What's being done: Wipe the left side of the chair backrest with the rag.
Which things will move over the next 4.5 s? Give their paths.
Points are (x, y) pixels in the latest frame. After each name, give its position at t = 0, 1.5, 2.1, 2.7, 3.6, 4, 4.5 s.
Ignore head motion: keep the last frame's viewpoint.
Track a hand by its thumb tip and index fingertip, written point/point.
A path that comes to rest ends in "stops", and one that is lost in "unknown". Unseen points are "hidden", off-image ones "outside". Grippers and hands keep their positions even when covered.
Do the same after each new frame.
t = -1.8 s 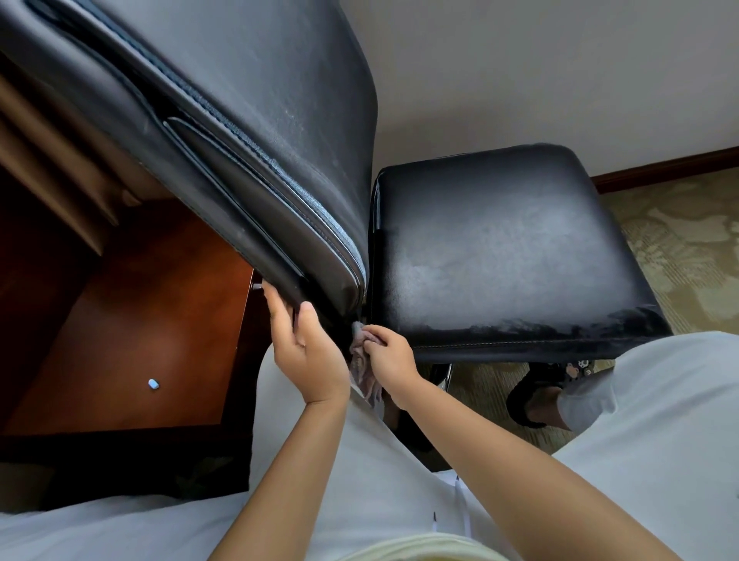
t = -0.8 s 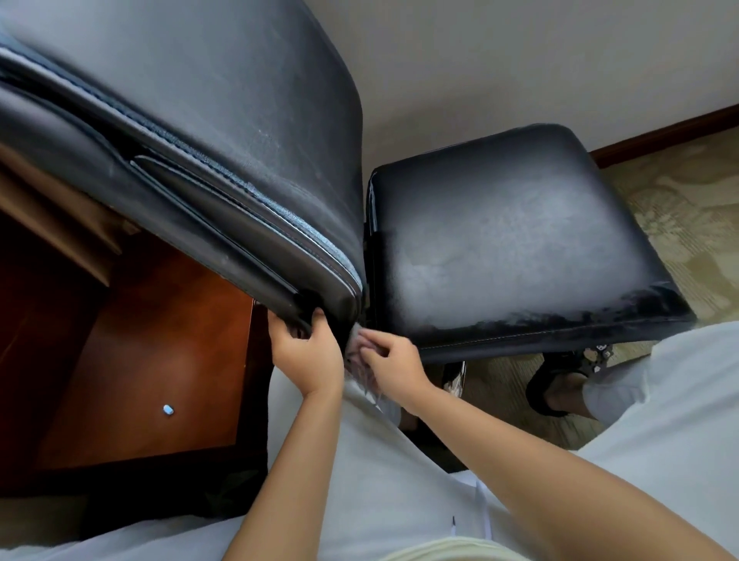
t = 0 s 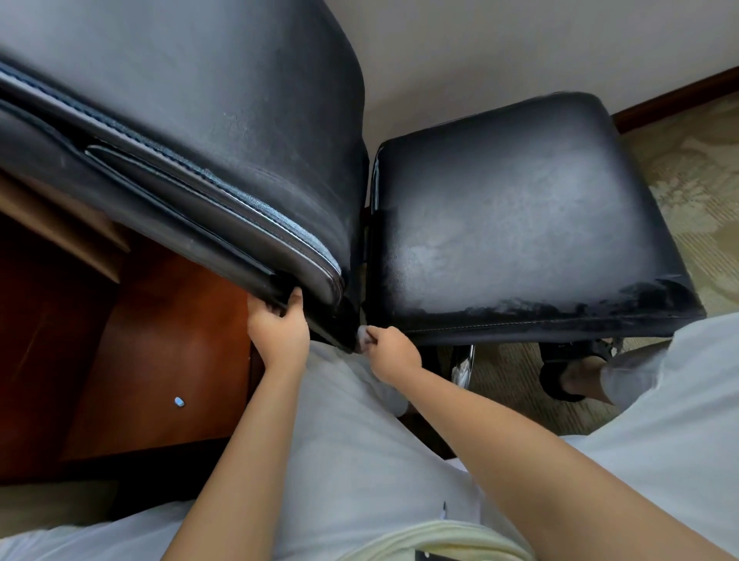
pink and blue rag: (365, 339) (345, 344) (350, 313) (349, 315) (337, 281) (343, 286) (336, 278)
right hand: (372, 347)/(365, 355) (343, 320)/(338, 325) (345, 298)/(341, 293) (347, 303)/(339, 301) (325, 278)/(334, 253) (332, 279)/(339, 264) (326, 274)/(328, 258)

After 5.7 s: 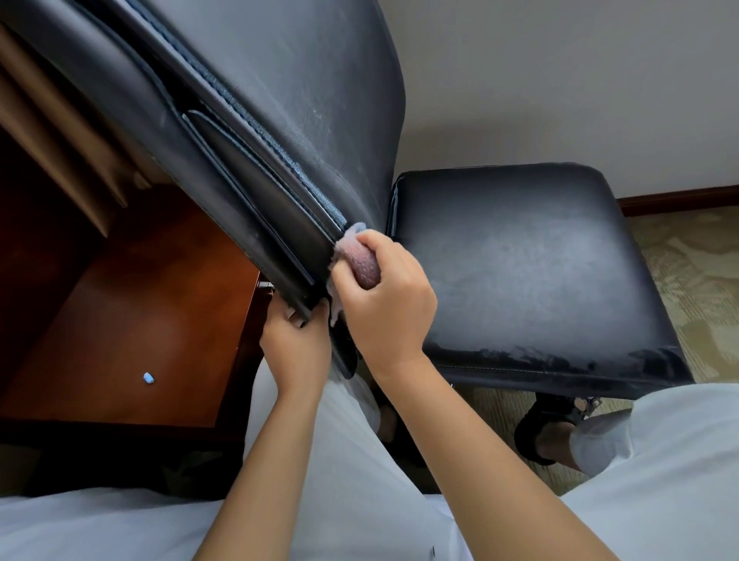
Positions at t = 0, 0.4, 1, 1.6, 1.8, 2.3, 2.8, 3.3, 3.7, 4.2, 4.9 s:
pink and blue rag: (353, 261) (347, 248) (332, 226) (321, 216) (338, 241) (308, 203) (348, 255) (348, 250) (363, 298) (312, 313) (290, 302)
left hand: (318, 298)/(303, 288) (320, 302)/(308, 297) (312, 305)/(309, 303) (311, 319)/(323, 313) (306, 313)/(314, 310) (306, 316)/(320, 311) (307, 311)/(321, 296) (303, 313)/(317, 294) (294, 308)/(310, 284) (244, 288)/(282, 268) (255, 292)/(290, 281)
right hand: (346, 256)/(347, 238) (342, 244)/(339, 228) (324, 222)/(325, 202) (316, 211)/(311, 193) (335, 234)/(332, 216) (297, 192)/(294, 175) (341, 249)/(340, 241) (341, 241)/(338, 227) (358, 290)/(359, 272) (311, 299)/(309, 276) (295, 272)/(287, 248)

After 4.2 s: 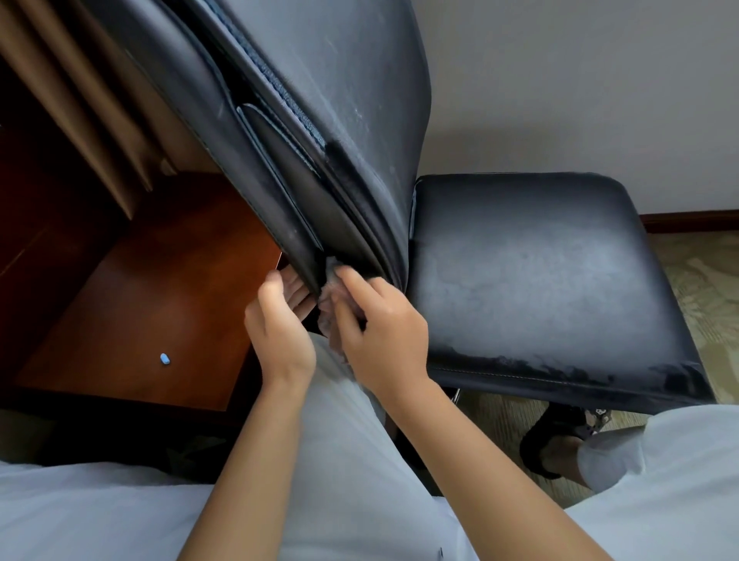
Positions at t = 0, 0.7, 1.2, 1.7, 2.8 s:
pink and blue rag: (336, 304) (318, 291) (322, 270) (339, 294) (228, 131)
left hand: (271, 276)/(309, 258) (282, 280)/(317, 272) (273, 244)/(304, 229) (258, 237)/(287, 213) (188, 173)/(233, 131)
right hand: (336, 290)/(335, 268) (326, 262)/(318, 239) (325, 245)/(322, 234) (345, 281)/(340, 273) (238, 117)/(235, 65)

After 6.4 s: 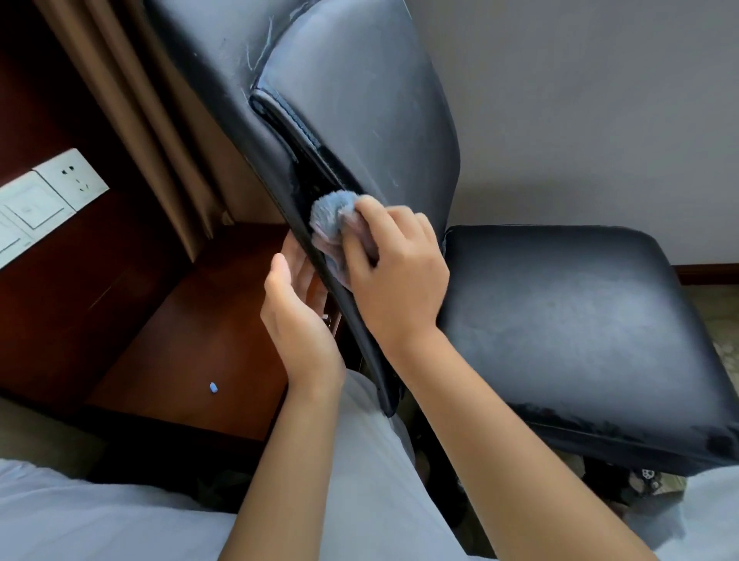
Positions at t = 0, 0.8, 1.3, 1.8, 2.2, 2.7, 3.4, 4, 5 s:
pink and blue rag: (337, 230) (298, 212) (326, 278) (289, 221) (328, 293) (369, 360) (448, 344) (418, 369) (423, 382)
left hand: (274, 252)/(301, 227) (268, 257)/(302, 232) (267, 249)/(294, 232) (278, 255)/(305, 222) (269, 256)/(312, 225) (321, 281)/(314, 240) (366, 311)/(335, 279) (367, 313)/(334, 282) (369, 310)/(365, 297)
right hand: (354, 213)/(355, 211) (319, 191)/(316, 177) (346, 255)/(344, 253) (309, 209)/(312, 188) (348, 269)/(337, 258) (382, 348)/(379, 342) (469, 331)/(456, 337) (427, 350)/(430, 337) (431, 363)/(428, 360)

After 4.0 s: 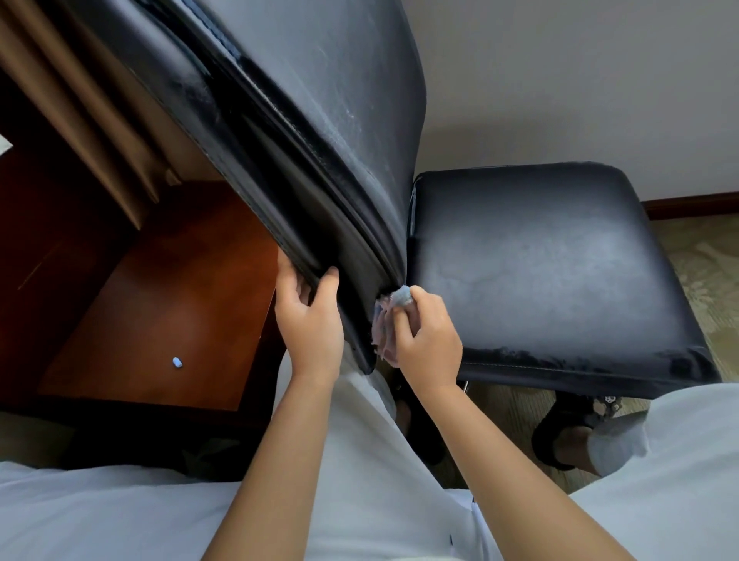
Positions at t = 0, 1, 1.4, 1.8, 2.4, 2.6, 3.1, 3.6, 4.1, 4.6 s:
pink and blue rag: (391, 324) (397, 336) (380, 377) (400, 386) (377, 359) (381, 367) (375, 356) (371, 366) (362, 352) (372, 271)
left hand: (331, 269)/(291, 237) (333, 265)/(326, 252) (332, 264)/(326, 253) (334, 260)/(330, 256) (333, 261)/(329, 256) (336, 261)/(331, 256) (331, 262)/(330, 259) (340, 259)/(336, 261) (330, 248)/(320, 227) (301, 245)/(311, 231)
right hand: (399, 303)/(403, 290) (405, 316)/(402, 314) (387, 359)/(380, 359) (414, 362)/(405, 366) (391, 332)/(386, 343) (390, 347)/(388, 350) (382, 327)/(378, 323) (374, 337)/(370, 351) (378, 325)/(378, 341) (378, 260)/(377, 244)

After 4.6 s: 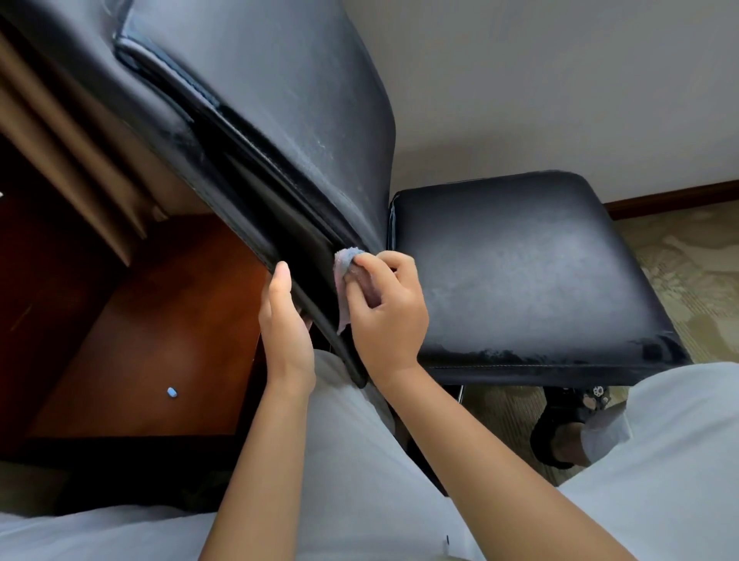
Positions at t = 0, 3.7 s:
pink and blue rag: (352, 283) (252, 151)
left hand: (283, 264)/(293, 252) (96, 30)/(160, 82)
right hand: (357, 273)/(355, 258) (252, 115)/(247, 103)

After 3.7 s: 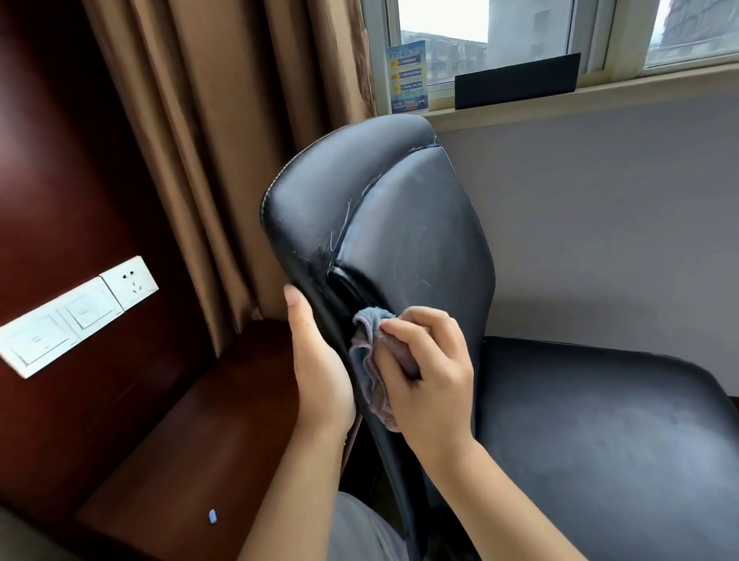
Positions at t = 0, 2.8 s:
pink and blue rag: (378, 361) (362, 326)
right hand: (385, 331)/(383, 322) (373, 281)/(367, 281)

